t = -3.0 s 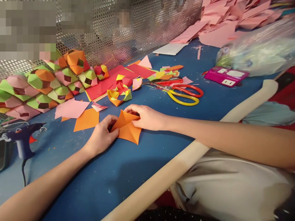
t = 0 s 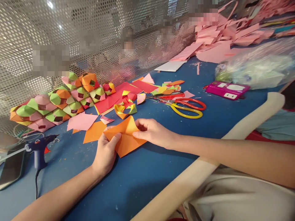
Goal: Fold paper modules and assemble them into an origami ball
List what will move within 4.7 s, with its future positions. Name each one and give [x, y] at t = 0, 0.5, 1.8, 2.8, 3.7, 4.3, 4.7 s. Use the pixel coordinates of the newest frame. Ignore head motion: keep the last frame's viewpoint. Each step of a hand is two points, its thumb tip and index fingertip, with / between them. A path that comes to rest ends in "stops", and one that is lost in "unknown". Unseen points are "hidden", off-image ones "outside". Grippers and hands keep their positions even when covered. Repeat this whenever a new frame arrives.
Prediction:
orange origami paper with creases: [125, 136] [129, 136] [129, 137] [130, 139] [131, 140] [135, 148] [135, 148]
left hand: [120, 132]/[119, 126] [115, 130]/[116, 129] [121, 132]/[121, 130] [121, 130]/[124, 125] [123, 136]/[124, 131] [130, 139]/[130, 145] [132, 140]/[131, 145]
right hand: [133, 134]/[133, 133] [134, 129]/[136, 130] [131, 129]/[133, 130] [133, 129]/[134, 130] [133, 129]/[135, 132] [128, 137]/[135, 137] [128, 136]/[133, 139]

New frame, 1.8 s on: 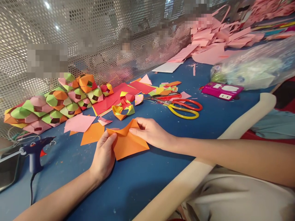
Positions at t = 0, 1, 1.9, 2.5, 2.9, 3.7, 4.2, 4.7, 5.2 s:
orange origami paper with creases: [127, 139] [128, 141] [129, 142] [133, 149] [133, 150] [128, 152] [128, 153] [129, 152] [131, 152]
left hand: [118, 133]/[119, 131] [119, 132]/[122, 127] [121, 138]/[122, 132] [128, 141]/[128, 146] [130, 142]/[129, 146] [123, 138]/[123, 139] [121, 137]/[122, 140] [123, 137]/[123, 133] [129, 143]/[127, 148]
right hand: [129, 130]/[131, 131] [131, 131]/[131, 131] [131, 130]/[133, 133] [126, 138]/[133, 139] [126, 138]/[131, 141] [128, 141]/[132, 144] [129, 141]/[133, 146] [131, 141]/[135, 144] [131, 141]/[134, 142]

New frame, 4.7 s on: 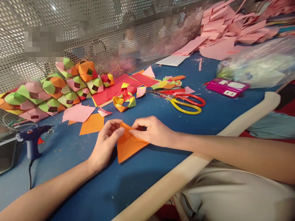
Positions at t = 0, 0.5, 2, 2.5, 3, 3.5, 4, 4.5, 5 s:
orange origami paper with creases: [129, 142] [130, 143] [130, 140] [130, 138] [127, 135] [128, 140] [129, 143] [128, 146] [126, 145]
left hand: [123, 128]/[123, 124] [129, 134]/[126, 139] [128, 134]/[129, 130] [126, 136]/[127, 129] [127, 130]/[127, 128] [126, 131]/[127, 134] [127, 131]/[131, 136] [126, 134]/[130, 136] [124, 131]/[126, 137]
right hand: [131, 132]/[135, 136] [131, 132]/[134, 134] [135, 133]/[130, 136] [134, 128]/[128, 128] [131, 127]/[135, 133] [128, 128]/[128, 131] [132, 132]/[129, 136] [130, 134]/[127, 136] [127, 130]/[124, 133]

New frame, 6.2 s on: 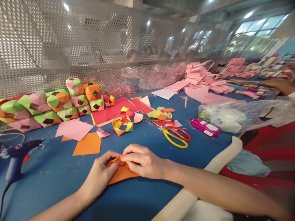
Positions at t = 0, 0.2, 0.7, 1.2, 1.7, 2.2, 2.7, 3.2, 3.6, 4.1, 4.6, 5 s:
orange origami paper with creases: [122, 170] [125, 168] [125, 165] [126, 165] [126, 168] [124, 161] [123, 164] [126, 170] [126, 172] [126, 167] [123, 171] [121, 178]
left hand: [121, 158]/[125, 159] [121, 160]/[124, 159] [121, 163]/[125, 158] [123, 161]/[128, 157] [126, 162]/[129, 157] [123, 154]/[123, 157] [122, 156]/[121, 158] [124, 162]/[125, 161] [125, 161]/[122, 164] [122, 161]/[127, 157] [122, 161]/[127, 163] [119, 167]/[119, 173]
right hand: [128, 160]/[121, 161] [129, 157]/[123, 156] [131, 155]/[130, 158] [131, 155]/[131, 157] [130, 156]/[129, 159] [131, 151]/[132, 155] [131, 150]/[131, 154] [128, 156]/[129, 161] [127, 158]/[129, 162] [128, 154]/[131, 160] [126, 158]/[127, 164] [122, 164]/[124, 171]

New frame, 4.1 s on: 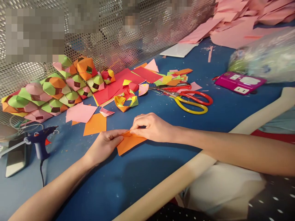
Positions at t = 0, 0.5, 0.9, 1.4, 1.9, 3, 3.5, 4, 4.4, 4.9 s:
orange origami paper with creases: [130, 142] [128, 146] [127, 152] [128, 153] [127, 150] [132, 141] [132, 140] [131, 140] [132, 142] [134, 144]
left hand: [125, 137]/[131, 133] [125, 138]/[131, 138] [123, 143]/[125, 147] [126, 140]/[130, 135] [126, 137]/[126, 143] [124, 133]/[123, 133] [125, 131]/[121, 133] [124, 132]/[121, 134] [127, 133]/[124, 135] [126, 135]/[125, 135]
right hand: [131, 130]/[135, 136] [129, 134]/[131, 140] [126, 140]/[129, 145] [126, 141]/[126, 143] [128, 134]/[130, 139] [135, 131]/[129, 136] [131, 129]/[132, 132] [132, 129]/[130, 134] [125, 126]/[131, 131] [131, 133]/[129, 136]

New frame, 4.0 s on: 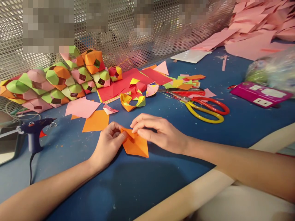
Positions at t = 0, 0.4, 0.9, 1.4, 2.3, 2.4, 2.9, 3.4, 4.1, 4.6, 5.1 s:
orange origami paper with creases: [135, 142] [136, 144] [138, 147] [139, 147] [140, 146] [140, 145] [140, 144] [140, 147] [135, 133] [133, 139] [129, 138]
left hand: [128, 132]/[124, 134] [131, 134]/[128, 136] [129, 136]/[129, 136] [129, 139]/[128, 137] [132, 133]/[129, 136] [131, 133]/[129, 136] [128, 132]/[127, 137] [132, 140]/[128, 144] [131, 133]/[127, 129] [133, 134]/[126, 136] [130, 135]/[127, 133]
right hand: [139, 130]/[136, 135] [132, 125]/[136, 132] [135, 135]/[133, 137] [134, 134]/[131, 138] [134, 132]/[135, 138] [135, 131]/[136, 137] [137, 132]/[140, 139] [135, 136]/[134, 139] [138, 125]/[134, 128] [137, 127]/[139, 131] [135, 131]/[136, 136]

